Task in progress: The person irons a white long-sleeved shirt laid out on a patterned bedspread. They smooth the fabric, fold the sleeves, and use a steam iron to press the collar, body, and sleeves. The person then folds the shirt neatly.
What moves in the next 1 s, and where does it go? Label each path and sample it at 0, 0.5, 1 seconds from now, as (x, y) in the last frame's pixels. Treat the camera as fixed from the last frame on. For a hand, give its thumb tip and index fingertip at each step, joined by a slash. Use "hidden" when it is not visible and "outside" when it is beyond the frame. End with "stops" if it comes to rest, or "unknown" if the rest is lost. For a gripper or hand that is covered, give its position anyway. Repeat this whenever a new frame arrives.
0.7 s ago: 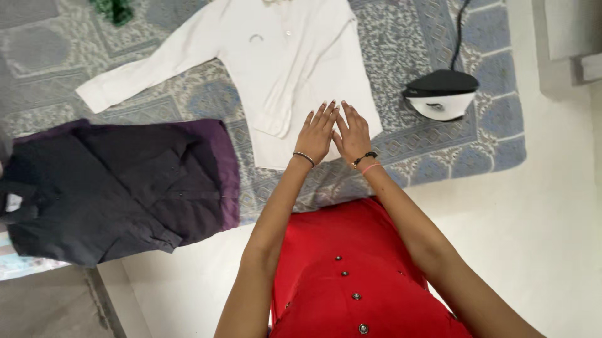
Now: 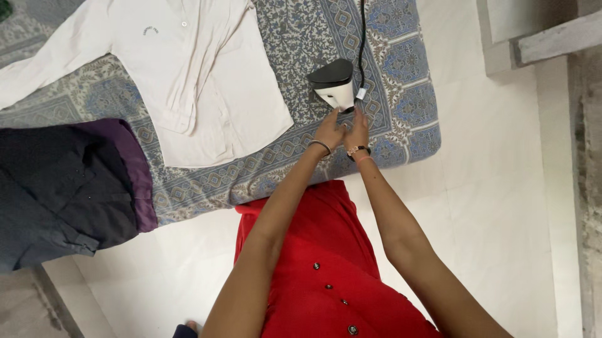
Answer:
black and white steam iron: (334, 86) (322, 73) (264, 57)
left hand: (345, 125)/(337, 107) (333, 118)/(325, 97) (249, 103)/(238, 89)
right hand: (344, 125)/(357, 105) (329, 100)/(334, 90) (261, 52)/(274, 54)

